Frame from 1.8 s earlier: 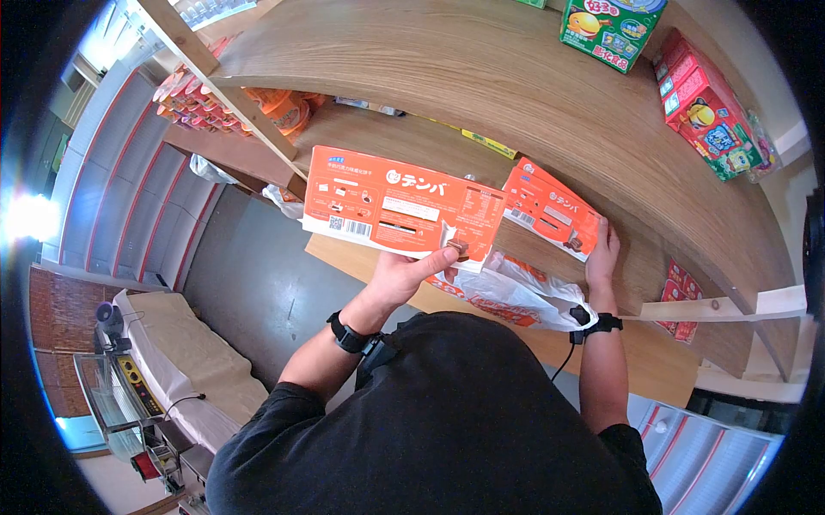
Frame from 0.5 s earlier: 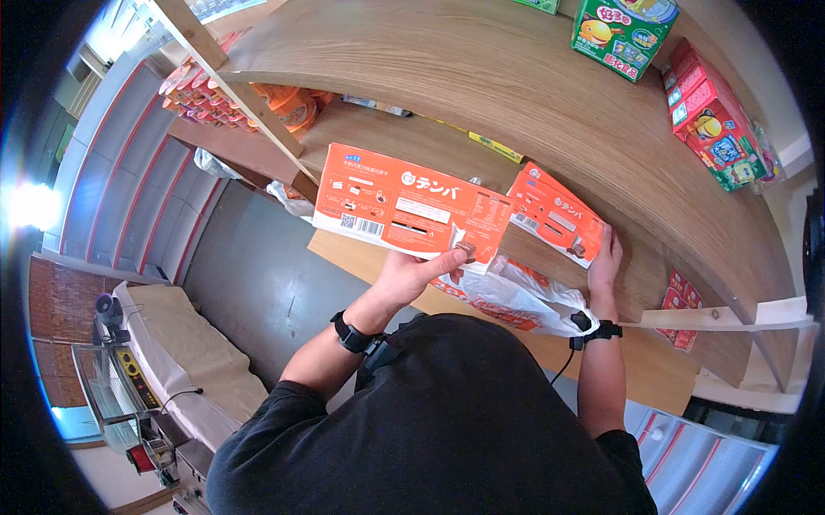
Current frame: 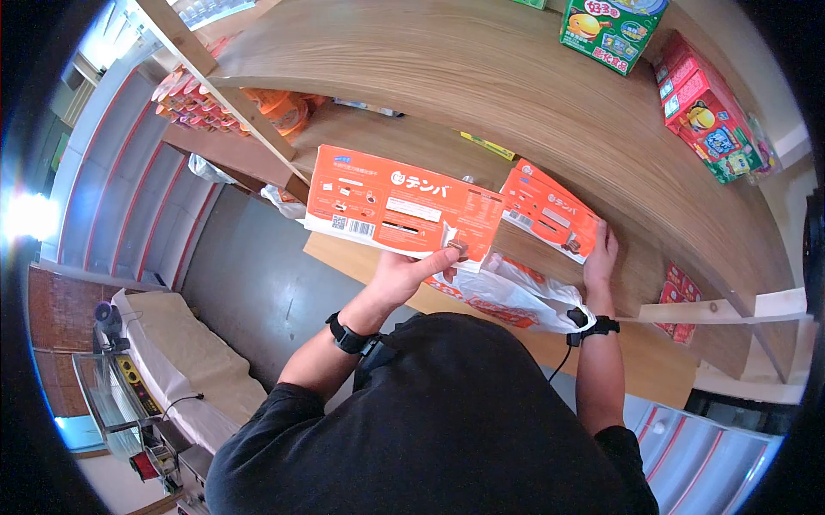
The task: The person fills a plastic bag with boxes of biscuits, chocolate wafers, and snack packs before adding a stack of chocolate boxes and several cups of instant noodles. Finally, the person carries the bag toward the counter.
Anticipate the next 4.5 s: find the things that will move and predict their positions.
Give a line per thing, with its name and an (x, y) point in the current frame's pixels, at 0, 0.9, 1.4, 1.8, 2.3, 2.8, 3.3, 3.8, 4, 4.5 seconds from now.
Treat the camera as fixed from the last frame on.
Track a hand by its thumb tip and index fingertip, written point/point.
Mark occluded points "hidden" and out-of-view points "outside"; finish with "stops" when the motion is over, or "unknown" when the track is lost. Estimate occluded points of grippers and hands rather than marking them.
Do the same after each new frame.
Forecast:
orange wafer box: (405, 207) (403, 210) (402, 211) (402, 212) (401, 215) (385, 227) (419, 221) (547, 240) (557, 234) (548, 228)
orange wafer box: (549, 211) (549, 211) (549, 211) (549, 211) (549, 211) (544, 220) (540, 221) (554, 205) (575, 213) (566, 214)
right hand: (603, 221)/(591, 218) (603, 222)/(591, 219) (603, 222)/(589, 219) (604, 222)/(589, 219) (603, 222)/(590, 219) (589, 221)/(587, 221) (572, 233)/(582, 219) (580, 231)/(584, 218) (598, 226)/(596, 223) (581, 232)/(586, 221)

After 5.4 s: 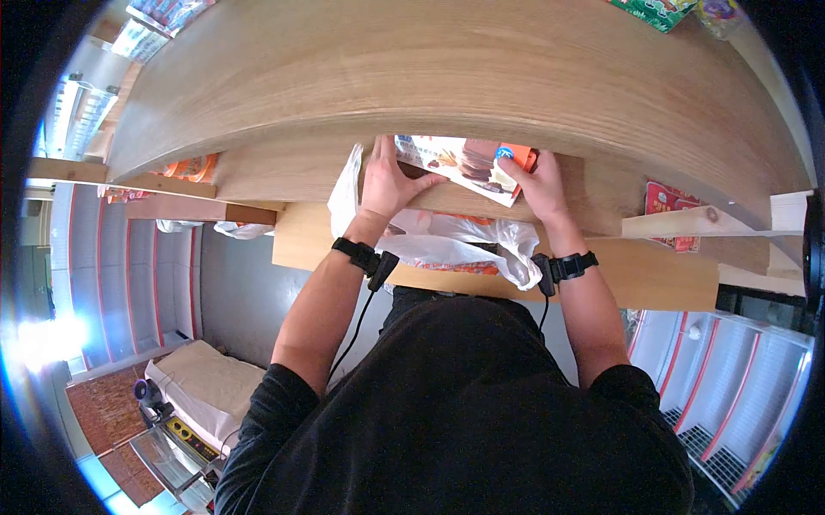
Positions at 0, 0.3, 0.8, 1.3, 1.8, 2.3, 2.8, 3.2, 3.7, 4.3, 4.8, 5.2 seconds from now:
orange wafer box: (462, 165) (455, 161) (443, 165) (390, 209) (360, 219) (354, 225) (354, 224) (356, 224) (357, 225) (429, 276) (442, 249) (459, 258)
orange wafer box: (480, 135) (478, 134) (449, 136) hidden hidden hidden hidden hidden (374, 184) (443, 254) (456, 225) hidden
white plastic bag with orange print: (445, 245) (445, 245) (445, 245) (445, 245) (445, 245) (445, 245) (445, 245) (445, 245) (445, 245) (458, 233) (442, 267) (433, 256)
left hand: (441, 180)/(400, 134) (429, 167)/(387, 122) (402, 175)/(387, 143) (334, 215)/(345, 191) (307, 228)/(316, 201) (301, 235)/(309, 204) (301, 236)/(310, 204) (303, 238)/(310, 202) (330, 240)/(312, 204) (391, 281)/(387, 239) (412, 260)/(397, 226) (417, 259)/(431, 248)
right hand: (499, 161)/(504, 149) (501, 160)/(510, 132) (485, 179)/(492, 146) (457, 218)/(459, 190) (428, 226)/(434, 200) (422, 228)/(426, 212) (426, 229)/(429, 210) (426, 230)/(431, 208) (509, 249)/(551, 220) (550, 248)/(534, 230) (521, 258)/(521, 219) (513, 256)/(507, 216)

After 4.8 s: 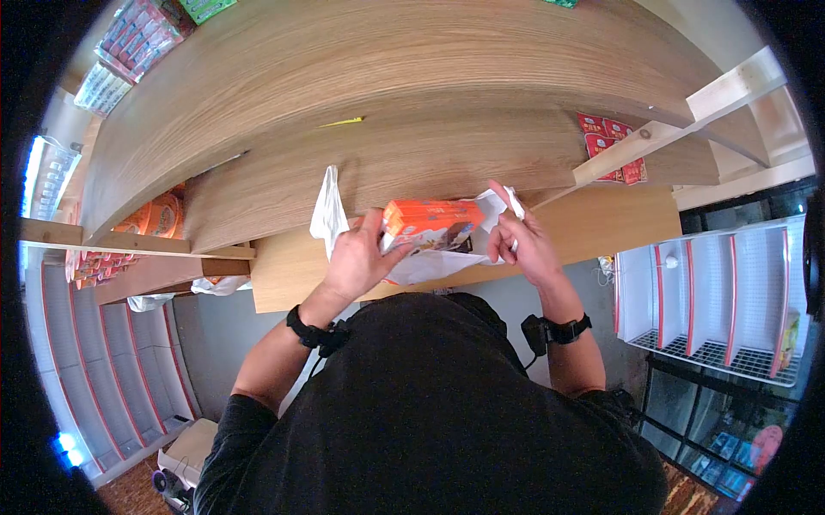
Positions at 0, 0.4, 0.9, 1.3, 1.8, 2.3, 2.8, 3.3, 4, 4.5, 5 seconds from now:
orange wafer box: (432, 229) (447, 237) (448, 237) (436, 239) (439, 237) (380, 311) hidden hidden hidden hidden hidden
white plastic bag with orange print: (432, 254) (422, 244) (420, 254) (408, 250) (409, 249) (372, 293) (252, 421) (211, 403) (156, 310) (146, 306) (140, 310)
left hand: (408, 247)/(386, 221) (409, 249)/(420, 234) (412, 243)/(427, 222) (383, 262)/(386, 230) (364, 234)/(358, 221) (336, 352)/(334, 346) (260, 463)/(252, 442) (191, 418)/(189, 410) (151, 323)/(151, 311) (138, 321)/(141, 306) (133, 322)/(137, 309)
right hand: (503, 213)/(492, 185) (497, 212)/(481, 184) (500, 218)/(475, 200) (498, 215)/(471, 208) (470, 215)/(445, 214) (408, 294)/(392, 289) (258, 438)/(260, 426) (186, 394)/(191, 391) (149, 318)/(149, 310) (138, 308)/(141, 302) (131, 311)/(131, 299)

